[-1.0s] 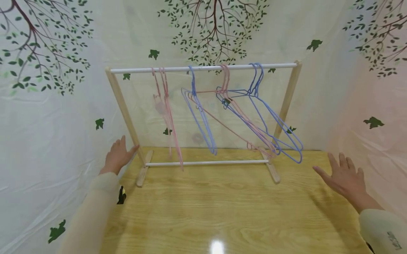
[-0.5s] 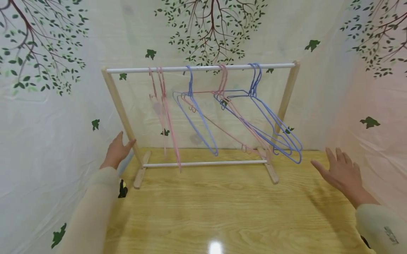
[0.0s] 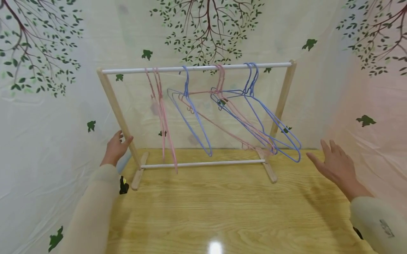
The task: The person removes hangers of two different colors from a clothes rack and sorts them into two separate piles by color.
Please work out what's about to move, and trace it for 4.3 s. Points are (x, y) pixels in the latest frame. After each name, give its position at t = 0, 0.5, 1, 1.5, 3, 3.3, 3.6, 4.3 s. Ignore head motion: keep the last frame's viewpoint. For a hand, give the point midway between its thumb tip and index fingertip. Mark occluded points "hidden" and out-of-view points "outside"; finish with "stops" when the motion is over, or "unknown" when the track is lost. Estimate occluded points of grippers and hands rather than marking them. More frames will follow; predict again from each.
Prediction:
thin lavender-blue hanger: (254, 114) (254, 114) (254, 114) (254, 114) (254, 113) (254, 113) (254, 113) (270, 106)
right hand: (316, 146) (317, 134) (314, 120) (301, 112) (270, 108) (271, 110) (272, 110) (291, 106)

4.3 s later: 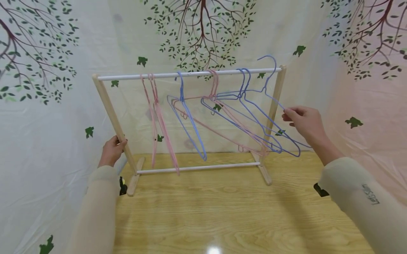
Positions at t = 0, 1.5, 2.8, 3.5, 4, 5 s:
thin lavender-blue hanger: (264, 109) (325, 137) (310, 173) (308, 179) (308, 188) (307, 188)
right hand: (285, 110) (351, 148) (322, 184) (325, 186) (325, 179) (315, 138)

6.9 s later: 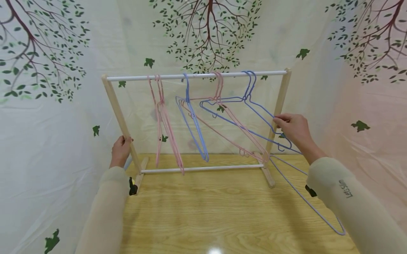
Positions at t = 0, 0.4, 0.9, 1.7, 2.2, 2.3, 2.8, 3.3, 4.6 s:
blue hanger with small hooks: (251, 117) (254, 115) (263, 114) (286, 126) (298, 133) (301, 135) (313, 139) (329, 141) (344, 154)
right hand: (274, 119) (277, 116) (287, 116) (309, 136) (318, 146) (321, 149) (337, 156) (354, 160) (370, 175)

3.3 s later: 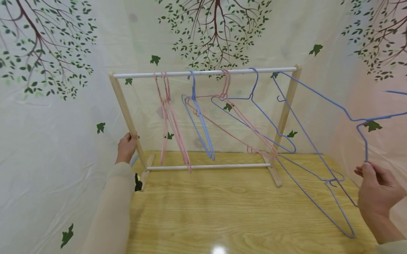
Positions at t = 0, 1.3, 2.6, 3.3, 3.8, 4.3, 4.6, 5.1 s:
blue hanger with small hooks: (340, 142) (350, 158) (309, 184) (313, 197) stops
right hand: (366, 162) (382, 177) (339, 192) (355, 195) (341, 173) (308, 135) (294, 122) (275, 119)

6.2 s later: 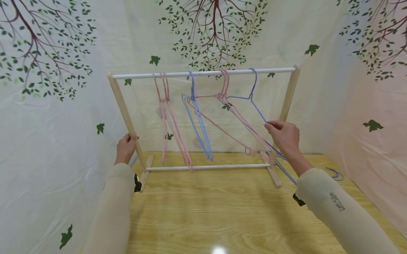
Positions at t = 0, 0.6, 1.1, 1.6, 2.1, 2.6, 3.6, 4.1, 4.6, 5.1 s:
blue hanger with notched shoulders: (252, 117) (258, 115) (273, 124) (291, 132) (307, 136) (329, 140) (341, 149) (321, 167) (309, 175) (312, 176)
right hand: (267, 123) (275, 125) (291, 138) (310, 151) (327, 159) (348, 162) (360, 171) (341, 182) (329, 189) (331, 186)

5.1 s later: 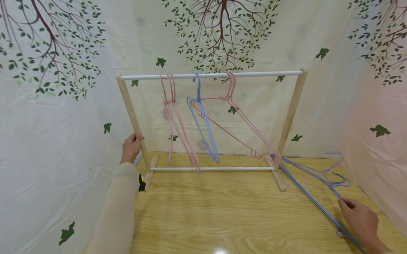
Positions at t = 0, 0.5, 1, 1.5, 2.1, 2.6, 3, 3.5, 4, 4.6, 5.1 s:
pink hanger with small hooks: (233, 119) (233, 119) (233, 119) (233, 119) (233, 119) (233, 116) (234, 116) (242, 114) (256, 114) (275, 129) (285, 147)
right hand: (341, 199) (346, 191) (329, 166) (294, 137) (261, 119) (253, 120) (255, 120) (264, 119) (278, 124) (300, 141) (312, 160)

